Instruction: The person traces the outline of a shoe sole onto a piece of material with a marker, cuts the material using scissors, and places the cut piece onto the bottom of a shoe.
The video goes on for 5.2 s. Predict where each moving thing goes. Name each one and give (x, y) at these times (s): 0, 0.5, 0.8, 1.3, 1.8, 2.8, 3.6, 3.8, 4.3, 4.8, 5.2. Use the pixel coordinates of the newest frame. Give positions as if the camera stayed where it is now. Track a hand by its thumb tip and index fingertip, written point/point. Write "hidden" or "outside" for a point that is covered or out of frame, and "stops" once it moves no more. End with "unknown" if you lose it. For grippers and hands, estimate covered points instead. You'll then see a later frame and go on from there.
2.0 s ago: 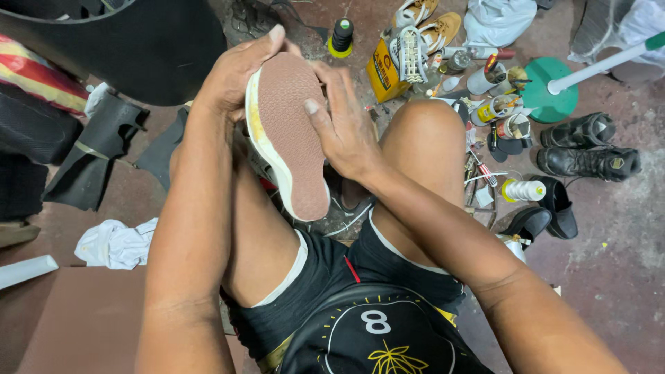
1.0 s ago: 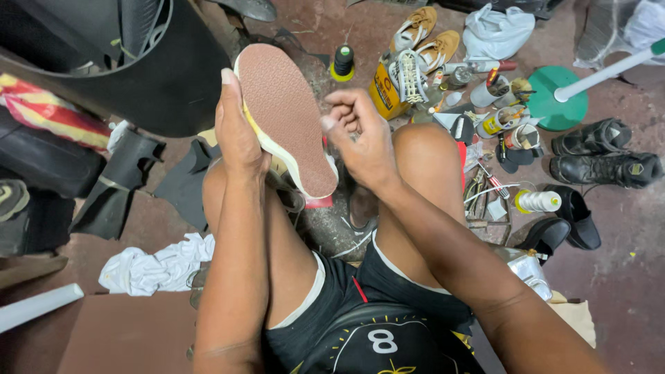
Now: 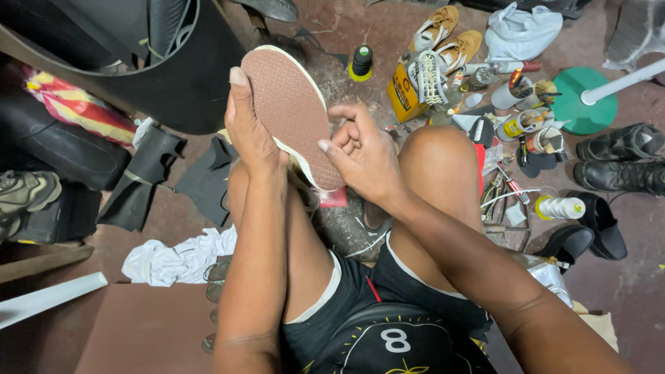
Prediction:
brown rubber sole cutout: (291, 114) (292, 120) (348, 113) (393, 125) (423, 113) (297, 124) (300, 152) (301, 150) (289, 135) (261, 126) (267, 125)
white sneaker: (283, 125) (283, 130) (295, 144) (324, 178) stops
white sneaker: hidden hidden hidden (260, 206) (275, 215) (281, 130) (280, 135) (284, 134) (281, 131) (260, 136) (265, 138)
left hand: (233, 78)/(263, 71) (225, 81)/(260, 75) (268, 89)/(280, 91) (291, 191)/(280, 212) (276, 196)/(264, 211) (215, 97)/(243, 49) (225, 125)/(250, 62) (229, 121)/(253, 65) (233, 97)/(249, 62) (191, 92)/(218, 72) (194, 91)/(218, 65)
right hand: (322, 142)/(331, 113) (323, 142)/(333, 131) (379, 118)/(380, 108) (415, 134)/(408, 92) (459, 110)/(460, 90) (334, 150)/(338, 113) (337, 173)/(345, 110) (337, 174)/(344, 112) (333, 175)/(339, 125) (323, 186)/(326, 157) (325, 177)/(329, 157)

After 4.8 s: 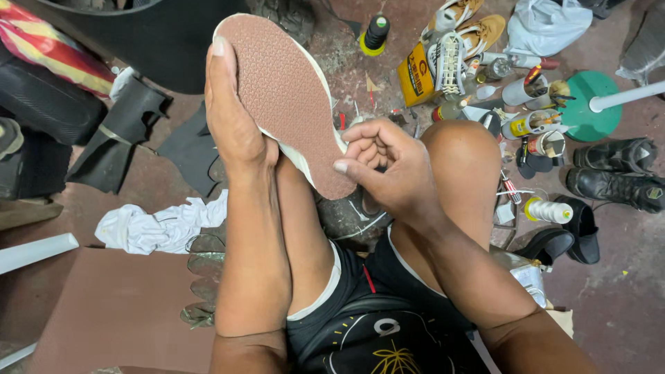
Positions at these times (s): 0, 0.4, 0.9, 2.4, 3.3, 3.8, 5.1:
brown rubber sole cutout: (284, 99) (289, 98) (275, 92) (299, 101) (297, 99) (295, 106) (285, 102)
white sneaker: (281, 109) (284, 111) (279, 100) (295, 110) (297, 108) (295, 112) (293, 100)
left hand: (213, 52)/(243, 33) (215, 52)/(242, 25) (203, 46)/(243, 27) (235, 70)/(216, 9) (260, 70)/(224, 25) (250, 69)/(220, 29) (242, 70)/(206, 21)
right hand: (340, 168)/(346, 139) (343, 159)/(349, 139) (343, 161)/(342, 122) (367, 163)/(358, 115) (369, 162)/(357, 118) (373, 158)/(356, 115) (354, 169)/(351, 113)

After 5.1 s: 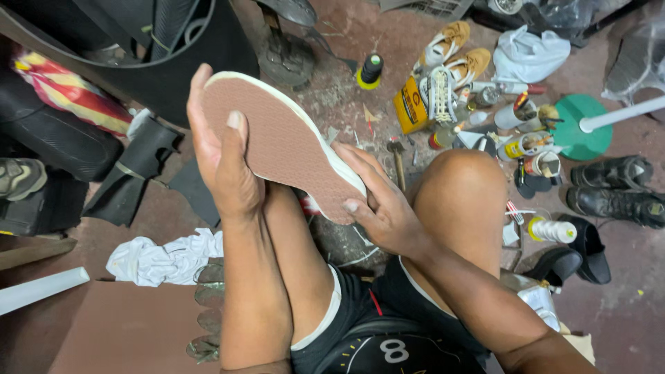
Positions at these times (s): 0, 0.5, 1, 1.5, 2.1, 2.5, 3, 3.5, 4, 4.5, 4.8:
brown rubber sole cutout: (279, 142) (285, 147) (290, 152) (309, 160) (299, 162) (306, 164) (329, 178) (335, 168) (346, 152) (335, 166) (339, 173)
white sneaker: (286, 140) (287, 147) (288, 161) (303, 158) (299, 157) (305, 162) (320, 175) (322, 176) (332, 161) (327, 165) (333, 166)
left hand: (238, 117)/(207, 75) (242, 116)/(210, 74) (265, 126)/(220, 75) (284, 151)/(226, 89) (270, 131)/(234, 87) (283, 134)/(253, 89) (323, 162)/(297, 109) (266, 123)/(297, 103) (280, 238)/(234, 180) (301, 142)/(272, 101) (328, 145)/(323, 128)
right hand: (345, 201)/(342, 149) (350, 202)/(341, 155) (355, 201)/(346, 158) (368, 203)/(352, 156) (364, 208)/(349, 161) (365, 189)/(346, 142) (354, 184)/(345, 159) (357, 166)/(344, 154) (369, 145)/(350, 133) (361, 171)/(355, 152) (361, 177)/(357, 155)

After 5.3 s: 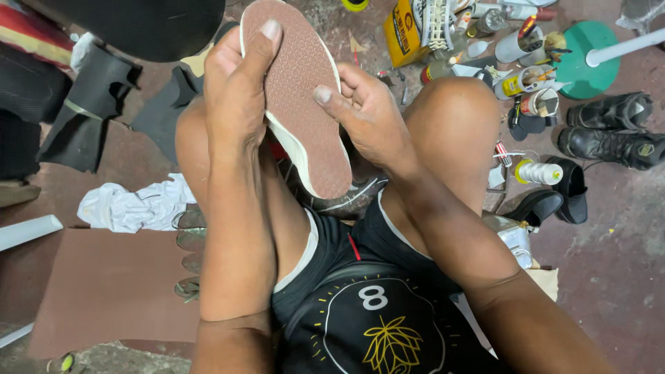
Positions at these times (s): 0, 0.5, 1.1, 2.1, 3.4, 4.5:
brown rubber sole cutout: (299, 96) (272, 71) (267, 63) (308, 87) (260, 122) (288, 103)
white sneaker: (291, 109) (271, 82) (275, 65) (301, 85) (281, 110) (300, 100)
left hand: (269, 29)/(283, 27) (216, 4)/outside (208, 0)/outside (291, 47)/(292, 33) (243, 70)/(240, 60) (251, 50)/(262, 49)
right hand: (321, 94)/(309, 77) (305, 131)/(301, 58) (304, 133)/(311, 57) (354, 96)/(343, 49) (457, 195)/(449, 193) (406, 98)/(410, 106)

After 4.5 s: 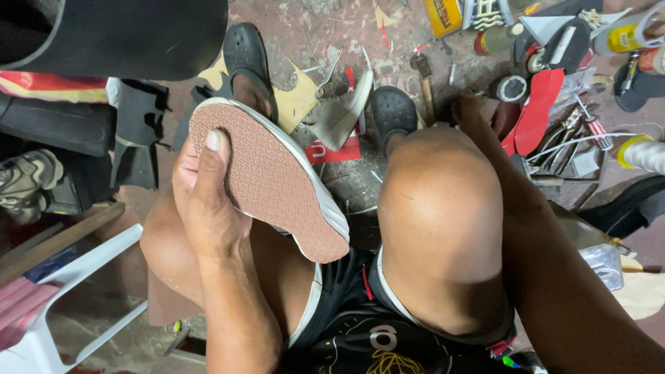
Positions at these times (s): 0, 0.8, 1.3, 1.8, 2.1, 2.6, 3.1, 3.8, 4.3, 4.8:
brown rubber sole cutout: (268, 179) (365, 260) (356, 250) (350, 250) (352, 249) (354, 246) (351, 246) (350, 243) (325, 233) (379, 147)
white sneaker: (283, 171) (351, 279) (340, 276) (338, 279) (340, 278) (345, 280) (345, 283) (347, 286) (302, 311) (269, 202)
black marker pen: hidden (558, 199) (450, 199) (433, 193) (438, 199) (432, 198) (439, 213) (461, 201) (365, 203) (464, 148)
left hand: (212, 137)/(230, 122) (357, 235)/(358, 210) (344, 223)/(347, 202) (338, 219)/(341, 197) (339, 218)/(342, 196) (339, 215)/(344, 196) (336, 212)/(340, 194) (334, 211)/(339, 192) (291, 190)/(302, 173) (245, 90)/(255, 99)
right hand: (444, 82)/(450, 91) (541, 207)/(528, 197) (411, 210)/(409, 193) (389, 204)/(389, 190) (391, 207)/(388, 194) (388, 207)/(387, 197) (391, 214)/(394, 207) (411, 207)/(413, 202) (334, 223)/(361, 182) (400, 133)/(417, 110)

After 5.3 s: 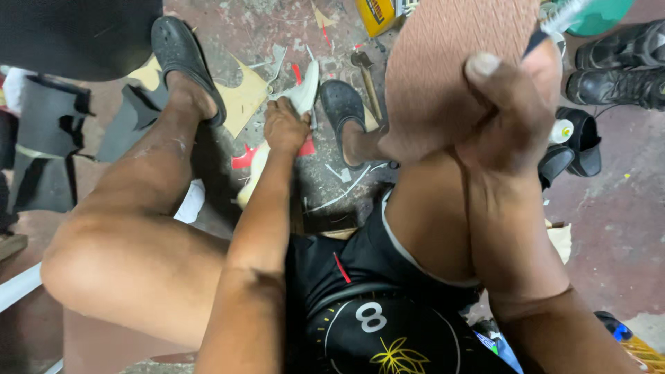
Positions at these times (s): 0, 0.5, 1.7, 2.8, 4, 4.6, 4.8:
brown rubber sole cutout: (457, 73) (486, 63) (235, 122) (293, 148) (314, 133) outside (145, 2)
white sneaker: (297, 98) (309, 77) (156, 101) (179, 141) (285, 141) (54, 22) (25, 34)
black marker pen: (553, 25) (620, 8) (291, 47) (391, 99) (350, 30) (321, 96) (321, 93)
left hand: (310, 115)/(284, 99) (304, 79)/(291, 63) (173, 88)/(181, 24) (227, 179)/(224, 75) (280, 92)/(275, 59) outside outside
right hand: (490, 70)/(482, 34) (502, 76)/(511, 28) (233, 65)/(264, 44) (315, 85)/(341, 46) (307, 63)/(315, 67) (283, 122)/(308, 123) (282, 120)/(308, 114)

